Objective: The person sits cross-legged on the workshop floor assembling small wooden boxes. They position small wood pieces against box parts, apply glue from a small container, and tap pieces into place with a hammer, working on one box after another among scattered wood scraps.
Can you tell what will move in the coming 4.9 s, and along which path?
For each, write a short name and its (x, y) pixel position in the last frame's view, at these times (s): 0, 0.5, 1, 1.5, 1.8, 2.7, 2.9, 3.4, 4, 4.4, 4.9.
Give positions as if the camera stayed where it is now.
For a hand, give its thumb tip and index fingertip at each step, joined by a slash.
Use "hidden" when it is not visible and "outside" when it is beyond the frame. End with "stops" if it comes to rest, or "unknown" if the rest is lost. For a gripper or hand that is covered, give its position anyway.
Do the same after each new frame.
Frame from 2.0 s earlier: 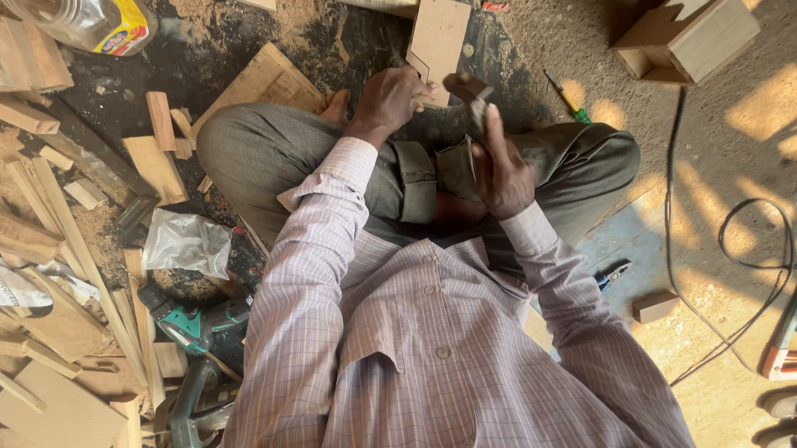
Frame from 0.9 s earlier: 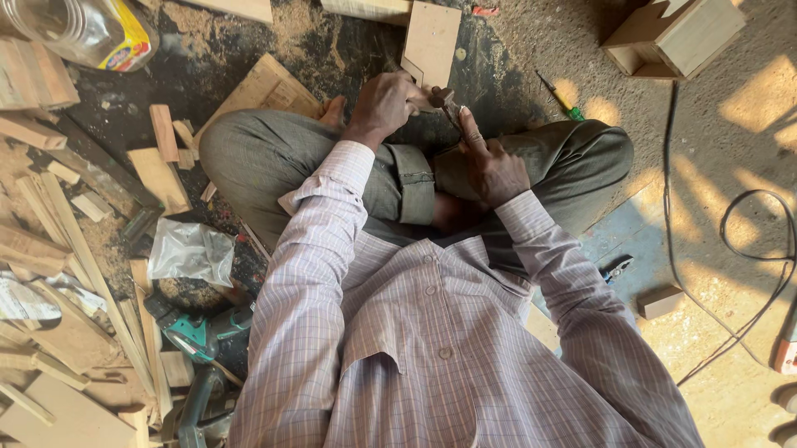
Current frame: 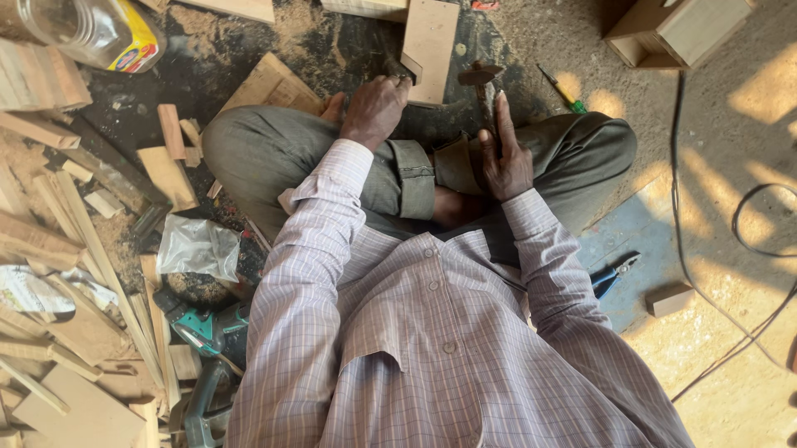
hammer with worn wooden handle: (486, 100) (510, 85) (508, 85) (509, 87) (498, 99) (517, 87) (516, 87) (509, 90) (492, 91) (449, 95) (436, 99)
left hand: (402, 94)/(405, 79) (173, 165)/(169, 161) (241, 227)/(242, 228) (239, 210)/(229, 213) (199, 180)/(191, 177) (403, 85)/(402, 67) (402, 83)/(402, 66) (403, 85)/(397, 67) (410, 89)/(402, 71) stops
right hand: (486, 134)/(509, 96) (501, 117)/(533, 83) (498, 118)/(531, 84) (497, 122)/(531, 86) (488, 130)/(521, 94) (506, 117)/(535, 85) (508, 117)/(534, 86) (505, 120)/(530, 88) (490, 123)/(518, 90) (459, 128)/(465, 91) (452, 136)/(452, 97)

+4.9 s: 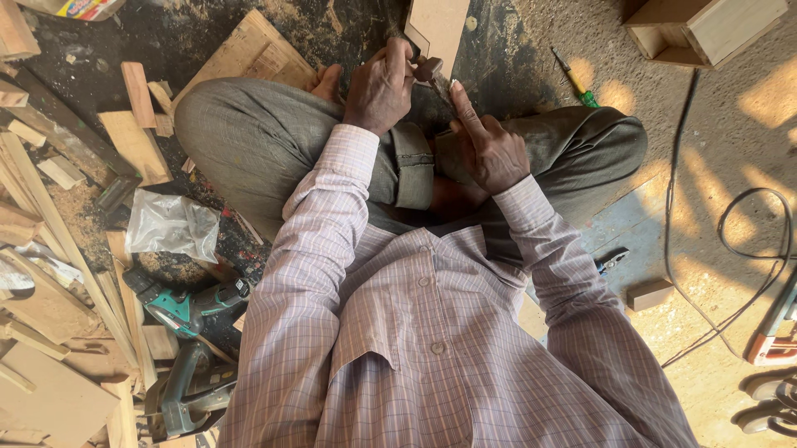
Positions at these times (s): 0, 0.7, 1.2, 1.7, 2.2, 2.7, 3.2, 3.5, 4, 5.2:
hammer with worn wooden handle: (442, 88) (442, 87) (455, 82) (441, 88) (458, 83) (469, 81) (462, 82) (458, 78) (457, 81) (466, 83)
partly assembled notched wooden box: (436, 27) (436, 27) (441, 18) (440, 17) (439, 16) (438, 16) (440, 15) (440, 13) stops
left hand: (414, 70)/(405, 55) (412, 72)/(404, 51) (415, 68)/(404, 52) (406, 62)/(401, 46) (410, 66)/(401, 50) (405, 76)/(405, 57) (399, 73)/(401, 61) (392, 71)/(403, 58) (393, 75)/(403, 64) (395, 76)/(403, 69)
right hand: (456, 129)/(459, 88) (457, 127)/(461, 87) (464, 119)/(474, 79) (459, 125)/(458, 86) (467, 119)/(473, 82) (476, 117)/(490, 76) (472, 116)/(485, 74) (467, 115)/(478, 74) (462, 114)/(474, 74) (474, 118)/(489, 80)

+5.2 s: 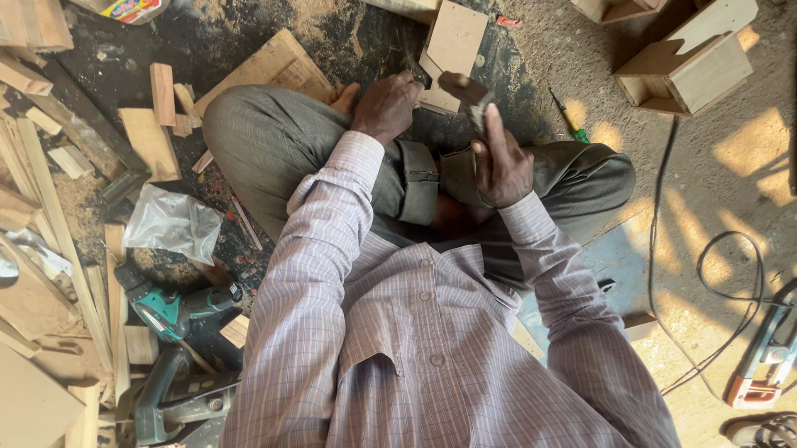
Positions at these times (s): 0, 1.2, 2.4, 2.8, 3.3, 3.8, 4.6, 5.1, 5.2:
hammer with worn wooden handle: (474, 109) (456, 106) (538, 111) (536, 111) (537, 110) (537, 111) (506, 102) stops
partly assembled notched wooden box: (452, 45) (451, 44) (406, 83) (411, 78) (419, 84) (420, 84) (438, 93) (444, 98) (444, 97)
left hand: (406, 101)/(414, 96) (404, 100)/(412, 95) (448, 100)/(434, 76) (447, 54)/(435, 63) (424, 108)/(417, 83) (426, 102)/(419, 80) (470, 124)/(454, 76) (459, 150)/(445, 95) (459, 151)/(442, 102)
right hand: (479, 143)/(496, 108) (466, 142)/(475, 108) (526, 139)/(557, 113) (525, 138)/(556, 112) (526, 137)/(556, 111) (525, 137)/(555, 112) (467, 158)/(525, 95) stops

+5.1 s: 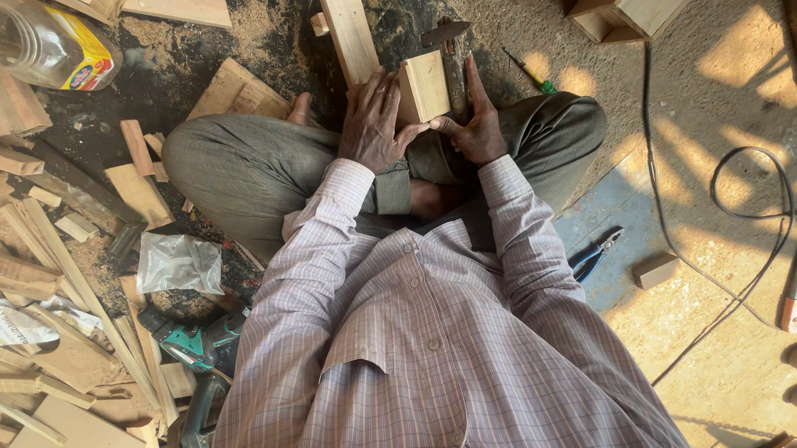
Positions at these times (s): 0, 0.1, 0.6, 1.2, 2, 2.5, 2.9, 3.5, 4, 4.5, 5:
hammer with worn wooden handle: (453, 68) (454, 69) (459, 66) (451, 57) (469, 57) (469, 58) (466, 56) (473, 42) (461, 59) (463, 57) (470, 52)
partly assembled notched wooden box: (392, 77) (393, 77) (394, 68) (362, 63) (371, 65) (375, 66) (368, 67) (375, 57) stops
left hand: (420, 125)/(391, 74) (421, 126)/(392, 82) (427, 120)/(395, 79) (410, 105)/(382, 71) (418, 108)/(391, 76) (421, 106)/(395, 71) (422, 103)/(392, 69) (179, 186)/(190, 198) (215, 228)/(198, 231) (195, 225)/(192, 225) (206, 213)/(188, 216)
right hand: (429, 127)/(474, 52) (429, 128)/(475, 53) (431, 119)/(479, 51) (436, 92)/(473, 47) (453, 81)/(488, 47) (451, 85)/(486, 51) (450, 86)/(489, 50) (458, 72)/(470, 42) (445, 85)/(455, 58) (447, 85)/(459, 61) (451, 87)/(470, 53)

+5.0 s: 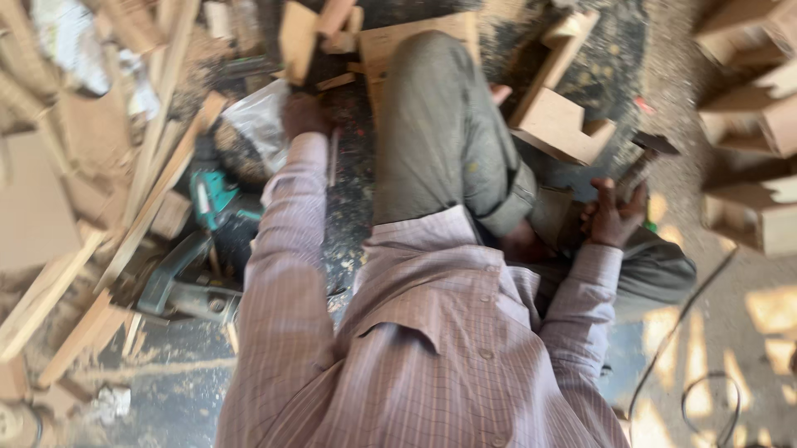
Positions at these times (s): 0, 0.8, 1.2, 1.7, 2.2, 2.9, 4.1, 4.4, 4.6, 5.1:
hammer with worn wooden handle: (639, 168) (659, 218) (660, 213) (655, 210) (636, 211) (615, 181) (618, 181) (634, 184) (632, 183) (617, 180)
partly assembled notched wooden box: (557, 112) (539, 117) (522, 116) (521, 116) (518, 116) (520, 119) (523, 120) (529, 122) stops
left hand: (321, 108)/(305, 98) (604, 147)/(615, 143) (587, 151)/(595, 150) (588, 150)/(597, 148) (584, 154)/(595, 144) (584, 155)/(597, 144) (587, 155)/(598, 145) (581, 173)/(610, 138) (581, 164)/(610, 142) (578, 156)/(596, 149)
right hand: (605, 180)/(634, 168) (624, 230)/(630, 227) (632, 224)/(633, 220) (634, 227)/(635, 219) (614, 231)/(634, 219) (594, 216)/(628, 194) (598, 218)/(633, 192) (610, 217)/(652, 194) (607, 217)/(646, 194) (599, 218)/(632, 192)

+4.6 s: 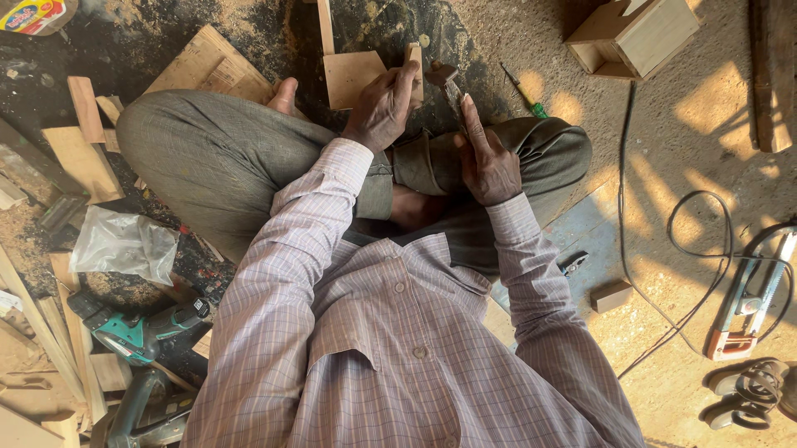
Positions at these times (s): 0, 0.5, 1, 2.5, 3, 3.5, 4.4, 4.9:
hammer with worn wooden handle: (453, 95) (441, 99) (473, 97) (449, 62) (443, 62) (436, 65) (496, 81) (462, 80)
partly assembled notched wooden box: (361, 75) (364, 69) (365, 68) (359, 53) (362, 50) (356, 53) (364, 57) (366, 60)
left hand: (413, 96)/(415, 63) (405, 91)/(412, 75) (415, 112)/(399, 53) (402, 103)/(373, 63) (400, 103)/(375, 59) (401, 98)/(378, 59) stops
right hand: (458, 139)/(469, 99) (453, 144)/(458, 104) (469, 140)/(492, 101) (424, 85)/(469, 43) (424, 89)/(464, 50) (417, 106)/(457, 57) (468, 122)/(518, 84) (451, 121)/(481, 80)

